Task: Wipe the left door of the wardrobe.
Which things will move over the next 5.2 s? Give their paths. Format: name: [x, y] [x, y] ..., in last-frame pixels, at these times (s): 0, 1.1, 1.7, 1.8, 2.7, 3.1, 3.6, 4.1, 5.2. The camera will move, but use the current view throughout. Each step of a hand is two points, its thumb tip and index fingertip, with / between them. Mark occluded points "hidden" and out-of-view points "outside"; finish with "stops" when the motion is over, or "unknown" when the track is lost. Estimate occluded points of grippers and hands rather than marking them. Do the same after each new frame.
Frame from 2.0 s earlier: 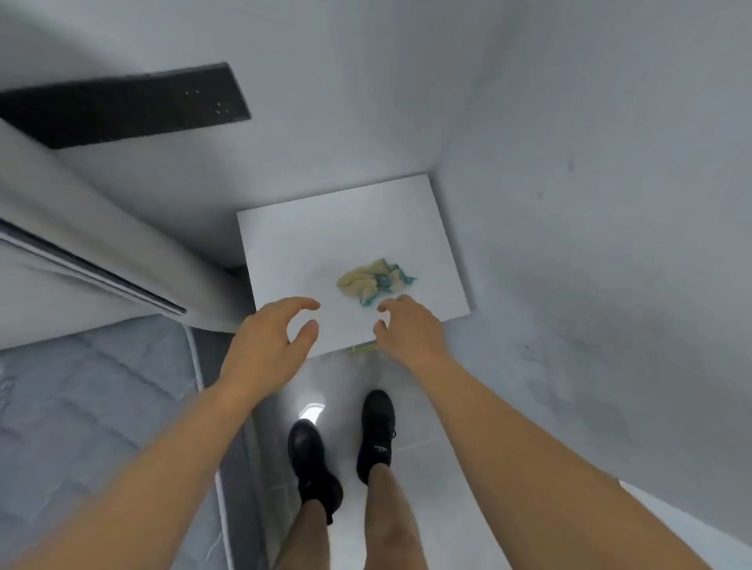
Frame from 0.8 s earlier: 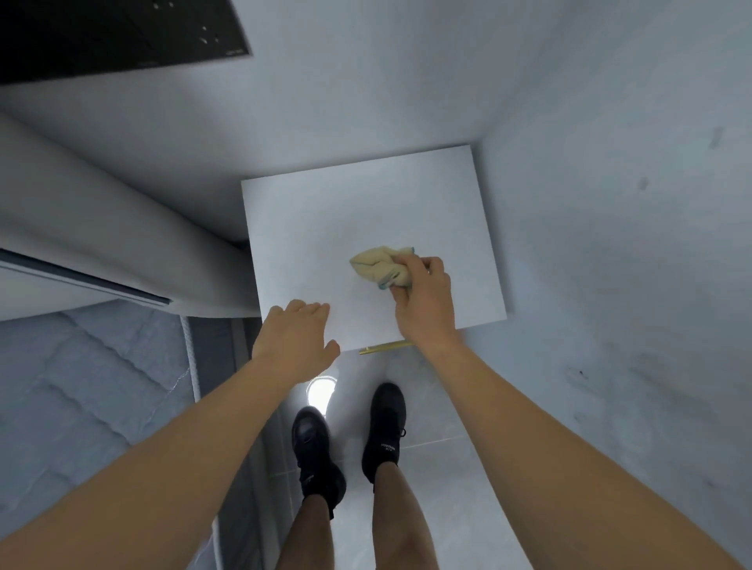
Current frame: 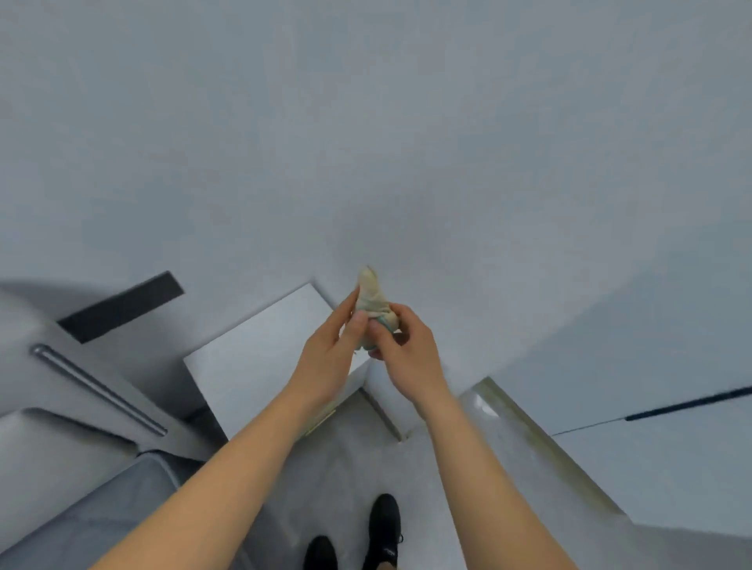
beige rag with teal trim: [375, 306] outside hidden hidden hidden hidden hidden hidden hidden
left hand: [362, 307]/[366, 282] outside unknown
right hand: [370, 320]/[372, 309] outside unknown

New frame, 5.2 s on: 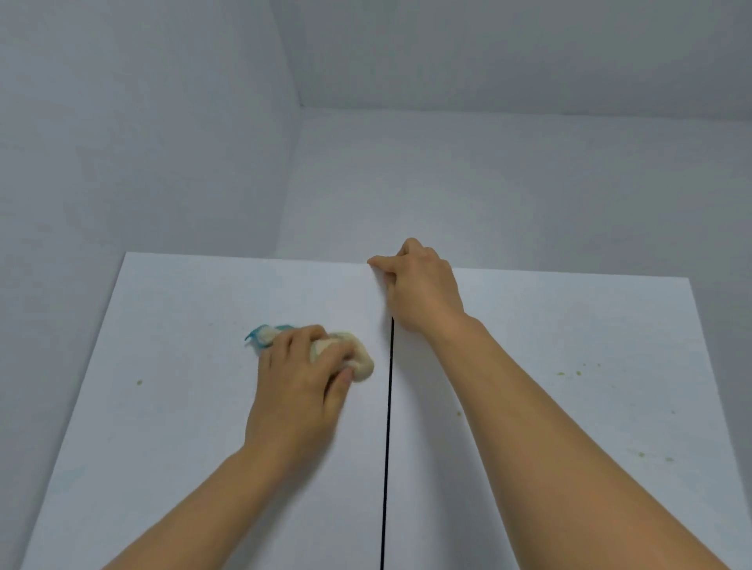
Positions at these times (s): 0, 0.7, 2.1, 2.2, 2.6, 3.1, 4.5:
beige rag with teal trim: [323, 350] [226, 337] [144, 319] [152, 281] [108, 419] [94, 480] [254, 436]
left hand: [343, 372]/[347, 359] [242, 351]/[246, 336] [131, 333]/[166, 312] [152, 293]/[162, 281] [100, 444]/[129, 421] [105, 489]/[126, 482] [268, 448]/[278, 429]
right hand: [398, 273]/[372, 266] [318, 304]/[331, 264] [226, 350]/[232, 305] [229, 349]/[235, 304] [226, 351]/[234, 306] [272, 354]/[275, 306] [397, 402]/[347, 365]

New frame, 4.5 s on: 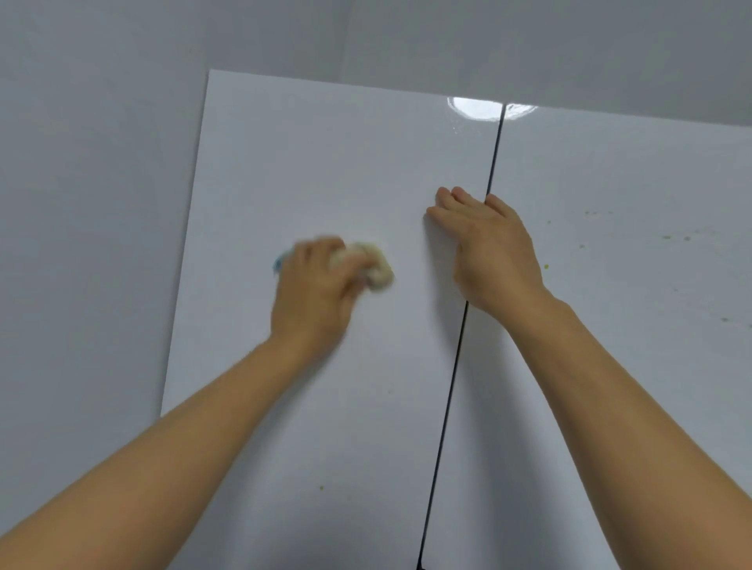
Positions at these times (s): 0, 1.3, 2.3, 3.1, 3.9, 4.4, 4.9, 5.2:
beige rag with teal trim: [350, 264] [430, 314] [466, 129] [312, 227] [235, 138] [202, 360] [214, 308] [231, 383]
left hand: [362, 275]/[371, 261] [440, 329]/[444, 318] [485, 140]/[479, 129] [323, 258]/[339, 224] [220, 170]/[248, 136] [190, 388]/[213, 353] [196, 335]/[213, 303] [215, 409]/[234, 380]
right hand: [486, 249]/[438, 211] [517, 247]/[508, 235] [527, 130]/[504, 102] [356, 210]/[354, 180] [329, 221]/[341, 180] [312, 222]/[337, 178] [310, 323]/[307, 289] [367, 378]/[355, 337]

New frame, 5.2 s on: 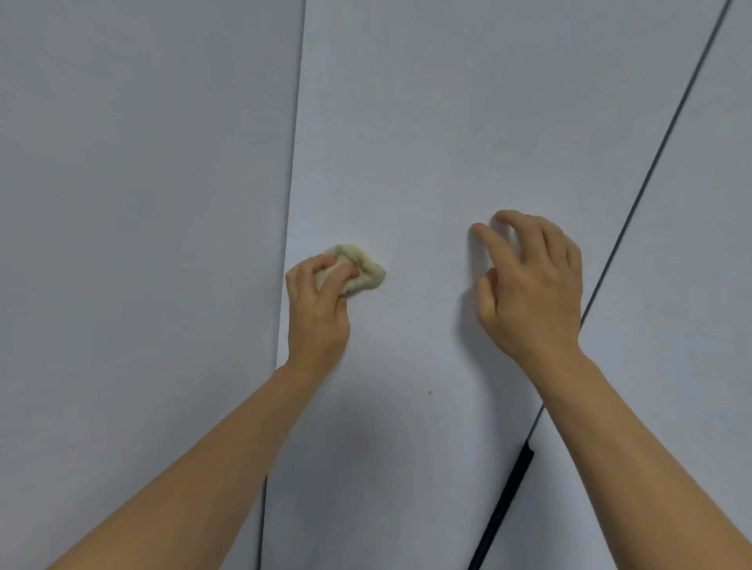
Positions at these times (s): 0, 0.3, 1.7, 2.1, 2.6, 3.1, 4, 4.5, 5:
beige rag with teal trim: [348, 269] [343, 297] [465, 262] [492, 275] [497, 331] [499, 408] [342, 270] [317, 369] [329, 332]
left hand: [333, 293]/[353, 266] [327, 311]/[347, 289] [470, 281]/[485, 260] [493, 291]/[512, 269] [485, 337]/[512, 335] [476, 409]/[517, 419] [330, 289]/[347, 264] [311, 387]/[322, 364] [321, 351]/[330, 329]
right hand: [502, 270]/[489, 226] [495, 296]/[492, 239] [594, 316]/[558, 258] [541, 437]/[554, 471] [530, 450]/[539, 483] [528, 448]/[535, 484] [484, 370]/[483, 356] [443, 336]/[449, 274] [442, 334]/[451, 273]

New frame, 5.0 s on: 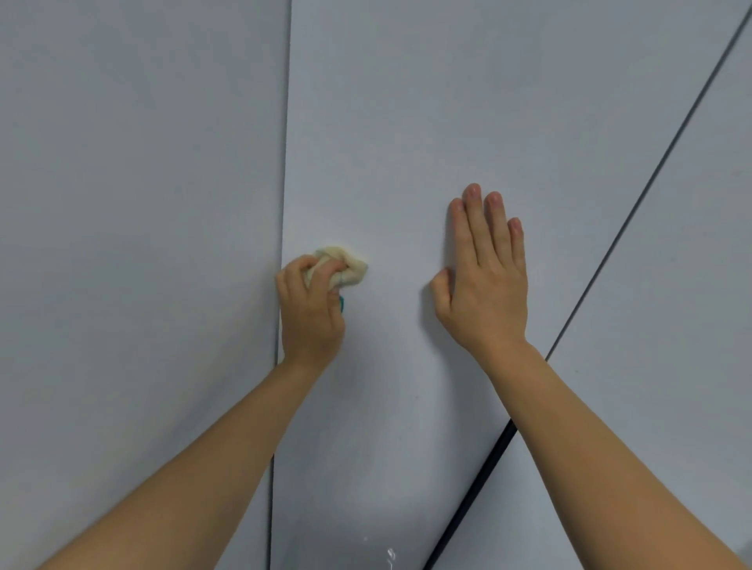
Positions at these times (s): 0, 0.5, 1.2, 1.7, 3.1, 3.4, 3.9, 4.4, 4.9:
beige rag with teal trim: [335, 269] [383, 278] [416, 261] [416, 358] [390, 389] [385, 390] [382, 384] [410, 413] [470, 363]
left hand: [327, 289]/[336, 266] [367, 306]/[388, 273] [397, 277]/[420, 254] [409, 375]/[428, 356] [385, 403]/[401, 386] [380, 405]/[398, 386] [372, 396]/[393, 383] [418, 430]/[423, 406] [483, 372]/[484, 357]
right hand: [459, 267]/[472, 198] [480, 265]/[469, 202] [515, 348]/[491, 317] [504, 420]/[496, 393] [486, 436]/[495, 403] [486, 426]/[494, 392] [506, 431]/[508, 408] [528, 402]/[534, 412] [537, 404]/[541, 405]

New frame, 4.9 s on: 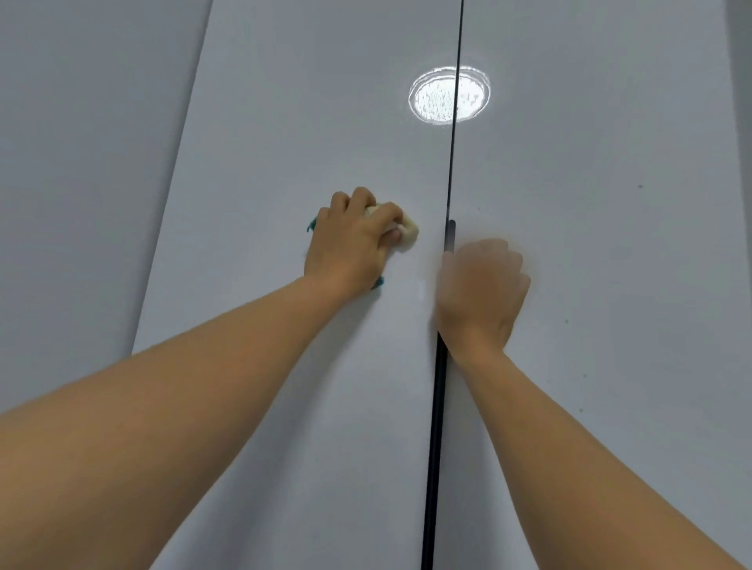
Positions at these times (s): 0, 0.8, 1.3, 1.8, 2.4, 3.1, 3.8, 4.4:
beige rag with teal trim: [380, 228] [321, 234] [294, 383] [255, 198] [179, 483] [191, 347] [278, 349] [288, 347]
left hand: [394, 230]/[392, 220] [323, 243]/[328, 230] [269, 388]/[300, 382] [248, 203]/[256, 185] [182, 504]/[190, 474] [189, 365]/[197, 339] [291, 368]/[292, 351] [282, 361]/[299, 331]
right hand: [458, 258]/[466, 271] [461, 261]/[466, 274] [353, 311]/[352, 280] [354, 317]/[359, 279] [341, 323]/[358, 279] [341, 324]/[360, 280] [381, 321]/[377, 276] [447, 384]/[463, 344]

